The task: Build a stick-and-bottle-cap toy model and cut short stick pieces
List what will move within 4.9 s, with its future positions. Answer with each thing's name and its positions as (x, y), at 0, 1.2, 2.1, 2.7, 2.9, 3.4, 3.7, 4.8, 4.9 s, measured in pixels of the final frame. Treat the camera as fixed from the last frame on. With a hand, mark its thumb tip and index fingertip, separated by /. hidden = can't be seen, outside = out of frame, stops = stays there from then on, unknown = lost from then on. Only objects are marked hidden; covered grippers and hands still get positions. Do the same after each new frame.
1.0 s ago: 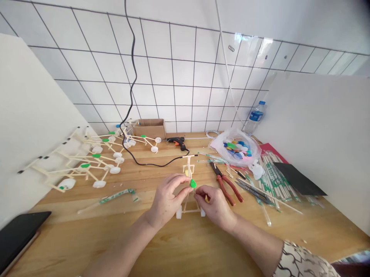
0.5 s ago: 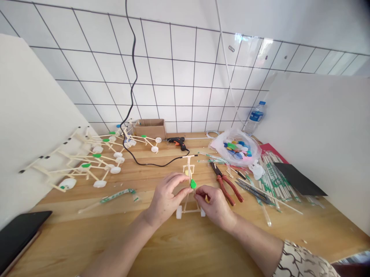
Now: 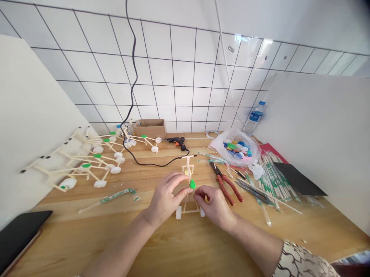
left hand: (190, 187)/(190, 180) (188, 196)/(188, 197) (183, 192)/(189, 187) (186, 192)/(194, 189) (186, 192)/(193, 188) (188, 193)/(191, 189) (188, 192)/(189, 190) (188, 184)/(187, 193) (189, 183)/(187, 193)
right hand: (198, 197)/(195, 201) (195, 199)/(194, 202) (202, 198)/(195, 193) (201, 199)/(192, 191) (201, 199)/(192, 191) (201, 195)/(195, 193) (198, 192)/(194, 190) (191, 196)/(195, 194) (191, 196)/(195, 194)

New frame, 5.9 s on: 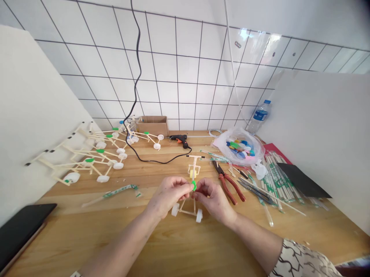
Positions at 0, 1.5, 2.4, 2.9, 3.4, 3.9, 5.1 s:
left hand: (195, 185)/(190, 194) (191, 191)/(189, 189) (191, 189)/(194, 186) (192, 189)/(196, 189) (192, 190)/(197, 190) (192, 189)/(196, 189) (190, 189)/(191, 188)
right hand: (194, 195)/(196, 193) (194, 194)/(197, 192) (196, 190)/(196, 187) (198, 189)/(195, 187) (198, 189)/(196, 188) (197, 187)/(197, 189) (197, 190)/(197, 188)

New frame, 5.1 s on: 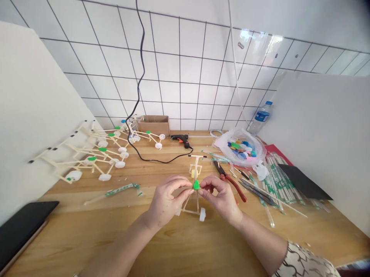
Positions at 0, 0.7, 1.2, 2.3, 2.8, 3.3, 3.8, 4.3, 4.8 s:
stick tricycle model with green seat and yellow front wheel: (195, 189) (195, 189) (196, 189) (195, 188) (196, 190) (194, 187) (189, 180) stops
left hand: (192, 189)/(193, 188) (192, 188)/(194, 187) (193, 191)/(200, 191) (187, 185)/(191, 185) (195, 197)/(190, 205) (195, 195)/(190, 202) (191, 189)/(189, 196) (186, 187)/(183, 192) (175, 174)/(175, 174)
right hand: (199, 190)/(199, 188) (199, 190)/(199, 188) (200, 189)/(199, 189) (208, 189)/(203, 190) (204, 199)/(201, 200) (205, 193)/(205, 200) (206, 192)/(206, 198) (206, 192)/(206, 197) (208, 190)/(213, 196)

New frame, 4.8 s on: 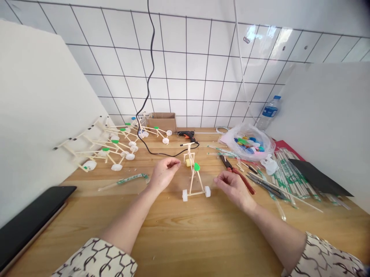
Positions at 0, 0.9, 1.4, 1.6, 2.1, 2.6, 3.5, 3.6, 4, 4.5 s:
left hand: (181, 164)/(182, 165) (189, 147)/(187, 147) (181, 153)/(180, 154) (177, 160)/(176, 163) (171, 168)/(167, 177) (181, 178)/(174, 181) (192, 186)/(187, 189) (193, 193)/(189, 190) (190, 193)/(190, 196) (190, 193)/(190, 197)
right hand: (215, 180)/(220, 186) (212, 182)/(221, 191) (212, 182)/(221, 191) (212, 182)/(220, 191) (214, 180)/(222, 189) (213, 180)/(222, 189) (211, 183)/(218, 192) stops

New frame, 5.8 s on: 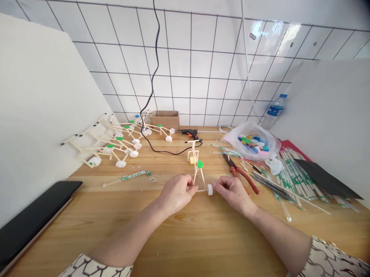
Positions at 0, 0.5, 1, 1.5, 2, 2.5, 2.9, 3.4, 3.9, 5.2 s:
stick tricycle model with green seat and yellow front wheel: (198, 168) (198, 168) (198, 170) (198, 169) (198, 170) (199, 170) (201, 173) (202, 177) (204, 178) (194, 174)
left hand: (196, 187)/(192, 192) (198, 183)/(192, 191) (198, 182)/(192, 191) (200, 180)/(192, 191) (198, 178)/(189, 190) (200, 180)/(194, 190) (203, 185)/(200, 191) (206, 191)/(203, 193) (186, 173)/(184, 172) (178, 172)/(172, 175)
right hand: (213, 184)/(221, 194) (213, 183)/(221, 193) (213, 183)/(220, 193) (213, 183)/(220, 193) (213, 182)/(220, 194) (213, 183)/(215, 191) (213, 188)/(211, 184) (212, 190)/(209, 187) (218, 186)/(213, 187) (222, 184)/(215, 180)

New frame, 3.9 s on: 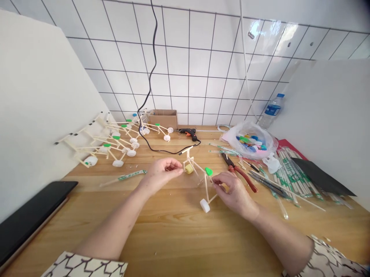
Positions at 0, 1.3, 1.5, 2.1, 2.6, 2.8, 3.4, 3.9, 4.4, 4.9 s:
stick tricycle model with green seat and yellow front wheel: (203, 177) (193, 173) (188, 166) (193, 166) (191, 163) (191, 158) (198, 164) (201, 165) (200, 166) (197, 167)
left hand: (185, 172)/(182, 171) (176, 171)/(171, 174) (173, 168)/(167, 172) (177, 171)/(172, 174) (177, 167)/(174, 169) (179, 166)/(176, 168) (188, 171)/(183, 174) (192, 175)/(188, 176) (190, 173)/(187, 174) (186, 171)/(181, 174)
right hand: (216, 185)/(211, 186) (220, 183)/(213, 179) (220, 183)/(214, 179) (219, 182)/(214, 181) (221, 174)/(221, 176) (219, 175)/(216, 176) (226, 176)/(219, 176) (229, 179)/(228, 184) (225, 183)/(225, 186) (218, 184)/(219, 186)

